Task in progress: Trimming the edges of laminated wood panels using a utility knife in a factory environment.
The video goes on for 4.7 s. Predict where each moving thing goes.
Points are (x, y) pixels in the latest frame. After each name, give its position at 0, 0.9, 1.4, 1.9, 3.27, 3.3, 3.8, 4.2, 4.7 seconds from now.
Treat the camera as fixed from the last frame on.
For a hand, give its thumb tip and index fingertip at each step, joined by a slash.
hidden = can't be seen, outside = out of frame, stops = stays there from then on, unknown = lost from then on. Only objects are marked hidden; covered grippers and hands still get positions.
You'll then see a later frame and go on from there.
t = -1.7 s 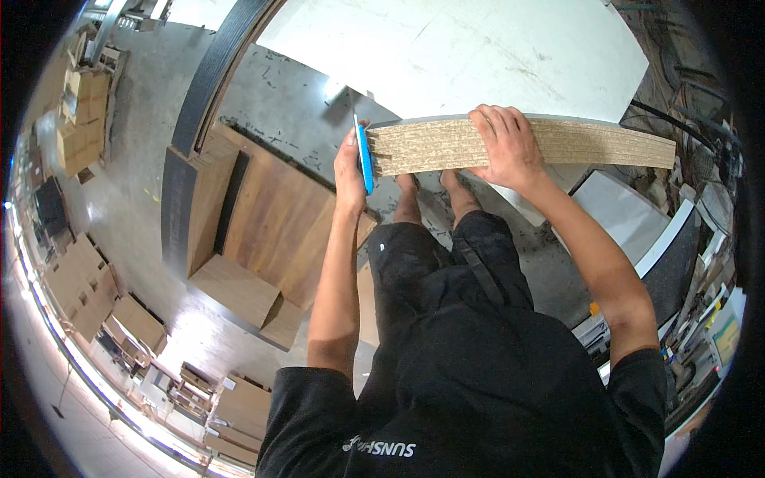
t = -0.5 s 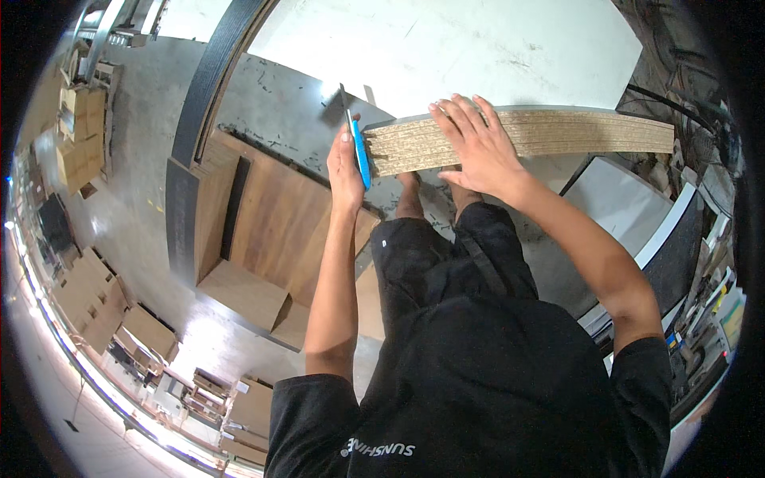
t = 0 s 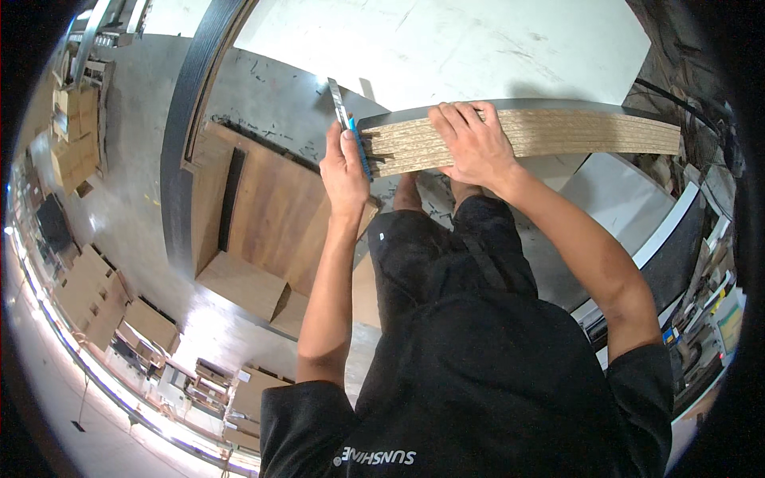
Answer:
blue utility knife: (349, 124) (368, 198) (360, 197) (349, 158) (393, 8) stops
stack of black laminated panels: (524, 130) (528, 130) (524, 131) hidden (543, 127) (543, 129) (556, 115) (526, 112) (536, 120)
left hand: (345, 132)/(344, 122) (368, 206)/(351, 182) (368, 202)/(362, 174) (353, 170)/(349, 139) (397, 170)/(360, 93) (398, 178)/(363, 102) (383, 161)/(342, 112) (374, 165)/(347, 122) (378, 163)/(352, 119)

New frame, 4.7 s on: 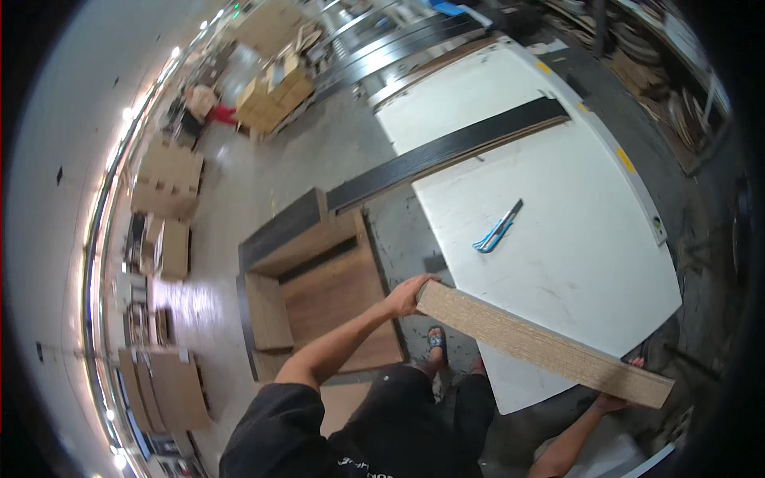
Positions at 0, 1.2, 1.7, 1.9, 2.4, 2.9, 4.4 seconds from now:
stack of black laminated panels: (544, 347) (317, 350) (311, 304) (320, 283) (343, 263) (328, 260) hidden
left hand: (432, 313)/(439, 277) (251, 410)/(251, 388) (247, 353)/(253, 339) (264, 325)/(271, 314) (302, 291)/(303, 289) (304, 283)/(307, 286) (302, 275)/(309, 275)
right hand: (638, 404)/(643, 365) (409, 290)/(401, 281) (405, 258)/(398, 260) (407, 244)/(406, 248) (405, 229)/(405, 231) (392, 230)/(392, 232) (382, 242)/(393, 239)

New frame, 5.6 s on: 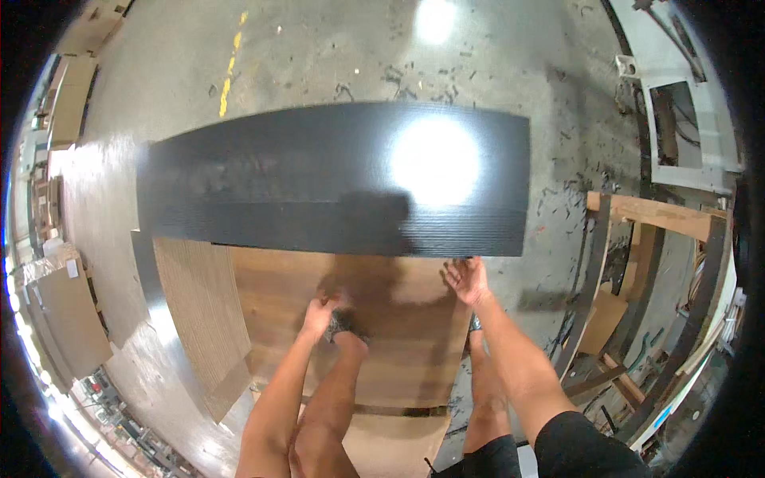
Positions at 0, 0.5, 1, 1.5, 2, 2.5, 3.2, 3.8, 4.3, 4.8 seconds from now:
long black laminated panel: hidden (724, 202) (724, 202) (724, 202) (724, 202) (724, 202) (724, 202) (731, 217) (727, 224) (715, 299)
left hand: (332, 294)/(334, 295) (383, 389)/(378, 368) (551, 434)/(534, 403) (666, 390)/(663, 359) (656, 375)/(675, 320) (652, 364)/(674, 324) (715, 191)/(723, 140) (711, 206)/(724, 167) (698, 207)/(708, 167) (692, 335)/(715, 286)
right hand: (473, 250)/(455, 251) (517, 351)/(499, 350) (555, 408)/(549, 406) (559, 422)/(551, 414) (621, 403)/(613, 395) (654, 358)/(644, 347) (673, 375)/(667, 369) (695, 334)/(688, 327) (708, 288)/(695, 279) (707, 298)/(691, 307)

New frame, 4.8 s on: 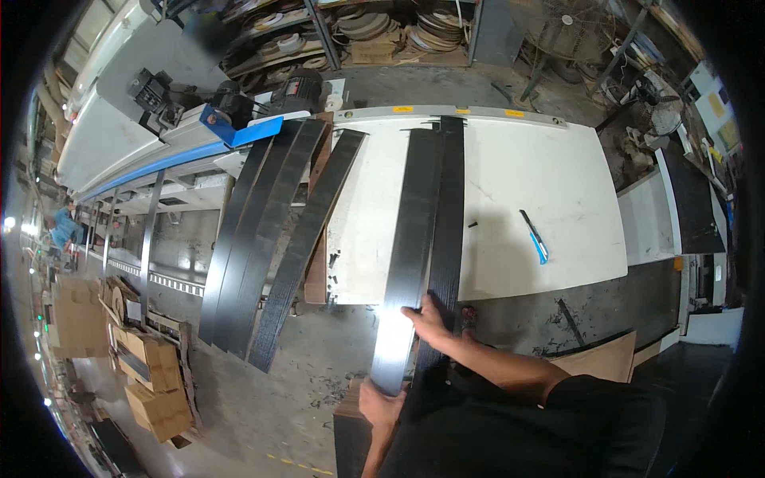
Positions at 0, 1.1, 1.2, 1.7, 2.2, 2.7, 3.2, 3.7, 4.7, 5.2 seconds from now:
long black laminated panel: (410, 251) (467, 240) (467, 240) (467, 240) hidden hidden hidden hidden hidden hidden
long black laminated panel: (305, 245) (313, 222) (311, 226) (371, 246) (439, 239) (442, 247) (442, 247) (442, 247) hidden hidden
long black laminated panel: (273, 233) (273, 233) (273, 233) (273, 233) (273, 233) (273, 233) (289, 224) (359, 225) (422, 240) hidden
left hand: (403, 386)/(373, 379) (295, 329)/(261, 313) (295, 334)/(263, 317) (376, 360)/(340, 351) (427, 343)/(398, 336) (336, 322)/(303, 322) (297, 322)/(273, 318) (386, 342)/(353, 341) (409, 340)/(395, 340) (458, 336)/(446, 336)
right hand: (401, 307)/(416, 302) (592, 403)/(548, 341) (604, 462)/(553, 428) (659, 449)/(608, 449) (449, 366)/(444, 364) (475, 331)/(474, 337) (467, 322)/(466, 329) (466, 304)/(458, 314) (432, 325)/(431, 322) (463, 323)/(460, 320)

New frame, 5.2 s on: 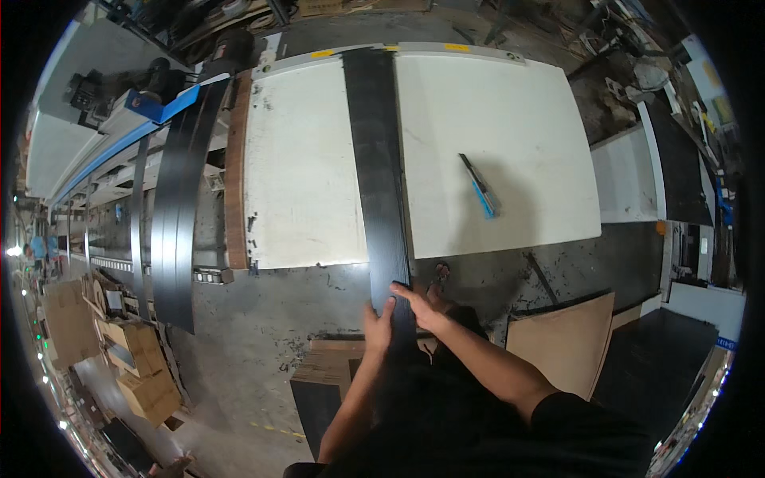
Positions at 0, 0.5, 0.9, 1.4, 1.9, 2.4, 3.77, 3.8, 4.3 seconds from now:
stack of black laminated panels: (384, 197) (479, 225) (521, 247) (544, 259) (573, 224) (538, 211) (550, 206) (552, 202) (569, 202)
left hand: (391, 299)/(382, 298) (477, 280)/(480, 282) (470, 209)/(484, 207) (485, 274)/(496, 254) (525, 263)/(517, 249) (513, 297)/(509, 291) (462, 309)/(455, 291) (463, 307)/(456, 294) (474, 322)/(443, 307)
right hand: (393, 285)/(395, 279) (522, 298)/(509, 286) (579, 307)/(569, 280) (608, 286)/(602, 247) (621, 215)/(608, 185) (599, 163)/(588, 144) (613, 126)/(605, 121) (609, 128)/(603, 122) (606, 129)/(602, 120)

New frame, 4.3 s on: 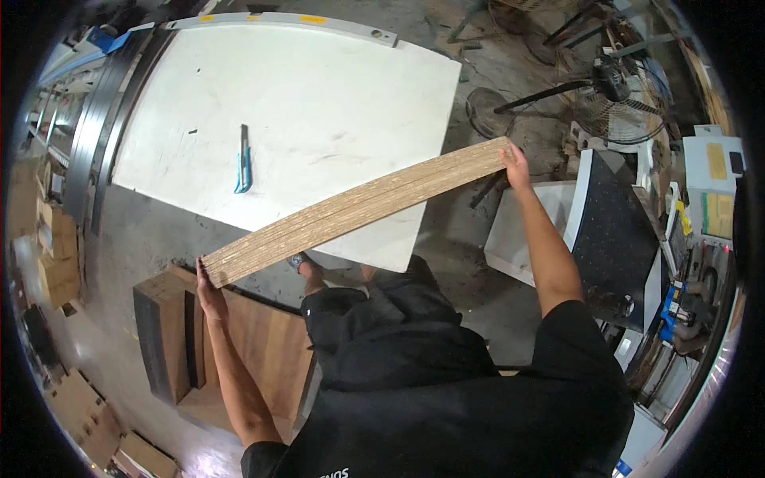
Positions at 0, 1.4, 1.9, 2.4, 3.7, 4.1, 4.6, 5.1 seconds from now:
blue utility knife: (244, 159) (244, 159) (242, 143) (209, 244) (239, 276) (233, 274) (218, 246) (205, 242)
stack of black laminated panels: (359, 207) (329, 203) (344, 198) (344, 201) (335, 202) stops
left hand: (199, 279)/(199, 257) (248, 264)/(235, 228) (259, 153)/(241, 154) (208, 234)/(221, 225) (253, 286)/(242, 268) (247, 284)/(239, 264) (231, 257)/(224, 238) (221, 246)/(215, 238)
right hand: (500, 148)/(506, 139) (279, 256)/(261, 208) (270, 250)/(256, 218) (276, 246)/(260, 218) stops

